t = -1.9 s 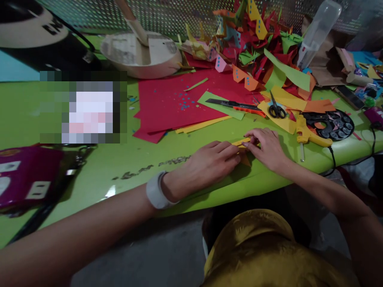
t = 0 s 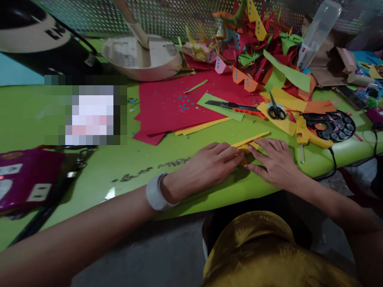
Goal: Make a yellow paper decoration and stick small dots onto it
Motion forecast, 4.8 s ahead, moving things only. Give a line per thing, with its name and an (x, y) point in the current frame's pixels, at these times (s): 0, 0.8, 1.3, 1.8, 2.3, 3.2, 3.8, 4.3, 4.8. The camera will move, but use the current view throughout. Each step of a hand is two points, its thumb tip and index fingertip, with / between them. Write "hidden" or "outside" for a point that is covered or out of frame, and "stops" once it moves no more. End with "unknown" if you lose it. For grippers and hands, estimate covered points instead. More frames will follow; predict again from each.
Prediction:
right hand: (245, 167)/(247, 148) (247, 173)/(247, 149) (247, 173)/(248, 149) (249, 173)/(249, 149) (250, 155)/(257, 159) (252, 153)/(263, 156) (251, 152)/(262, 155) (250, 155)/(263, 157) (244, 162)/(255, 160)

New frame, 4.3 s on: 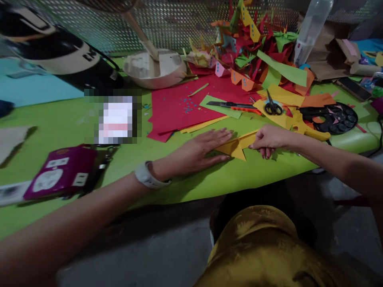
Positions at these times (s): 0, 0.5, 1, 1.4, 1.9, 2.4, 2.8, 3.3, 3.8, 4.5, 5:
left hand: (228, 158)/(235, 140) (229, 165)/(237, 140) (229, 166)/(237, 140) (229, 164)/(237, 137) (222, 153)/(228, 151) (222, 153)/(231, 148) (226, 160)/(236, 149) (230, 164)/(237, 149) (230, 165)/(238, 149) (230, 166)/(237, 151) (232, 166)/(235, 151)
right hand: (247, 149)/(260, 150) (241, 156)/(251, 153) (238, 147)/(241, 151) (237, 148)/(240, 147) (239, 146)/(241, 148) (240, 144)/(241, 146) (240, 141)/(241, 144) (251, 144)/(246, 144) (255, 146)/(243, 145) (252, 150)/(244, 151) (241, 146)/(250, 149)

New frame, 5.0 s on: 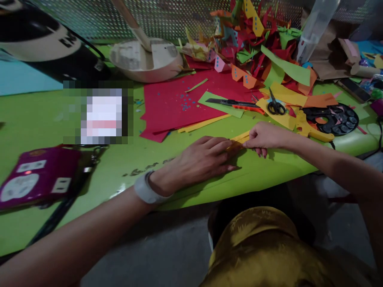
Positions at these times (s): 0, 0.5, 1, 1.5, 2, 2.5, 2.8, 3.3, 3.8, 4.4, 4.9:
folded yellow paper decoration: (239, 140) (241, 140) (239, 142) (242, 140) (240, 141) (243, 144) (245, 146) (252, 145) stops
right hand: (243, 147)/(253, 150) (246, 149)/(255, 150) (246, 148)/(253, 150) (246, 148)/(253, 150) (245, 149)/(254, 149) (258, 141)/(254, 135) (260, 139)/(252, 142) (261, 138)/(256, 140) (260, 136)/(259, 139) (260, 136)/(261, 139) (262, 137)/(261, 136)

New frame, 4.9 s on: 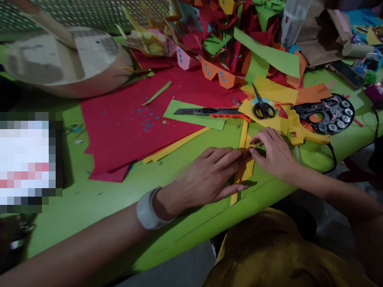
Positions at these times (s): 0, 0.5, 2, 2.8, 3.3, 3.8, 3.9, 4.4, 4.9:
left hand: (246, 188)/(241, 164) (248, 186)/(244, 163) (247, 184)/(240, 168) (250, 174)/(244, 161) (253, 155)/(236, 162) (244, 154)/(236, 162) stops

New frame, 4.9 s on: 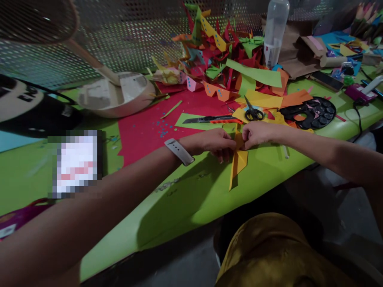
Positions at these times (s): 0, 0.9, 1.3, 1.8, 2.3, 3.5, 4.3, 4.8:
left hand: (238, 150)/(232, 156) (234, 150)/(227, 157) (232, 166)/(236, 159) (234, 165)/(233, 161) stops
right hand: (245, 150)/(245, 143) (241, 153)/(245, 153) (244, 153)/(243, 151) (244, 152)/(243, 156) (242, 154)/(245, 152) (245, 155)/(243, 157) (244, 154)/(241, 148) (244, 158)/(241, 156)

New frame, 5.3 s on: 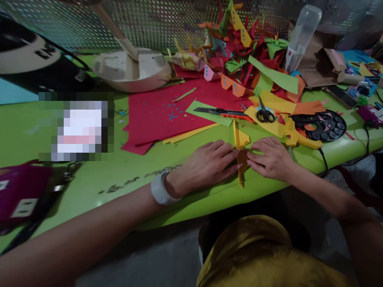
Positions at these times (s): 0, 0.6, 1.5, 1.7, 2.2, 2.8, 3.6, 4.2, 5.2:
folded yellow paper decoration: (241, 155) (241, 153) (242, 153) (242, 154) (242, 154) (237, 157) (237, 150) stops
left hand: (240, 165)/(238, 155) (244, 171)/(243, 152) (243, 170)/(240, 157) (243, 170)/(240, 157) (243, 171)/(242, 154) (231, 172)/(238, 162) (228, 161)/(235, 157) (230, 160)/(232, 159) (233, 171)/(235, 164)
right hand: (247, 160)/(246, 157) (247, 160)/(247, 156) (251, 152)/(247, 150) (251, 155)/(247, 151) (247, 174)/(248, 154) (236, 185)/(242, 164) (245, 150)/(242, 150) (239, 146)/(240, 147) (239, 151)/(240, 149)

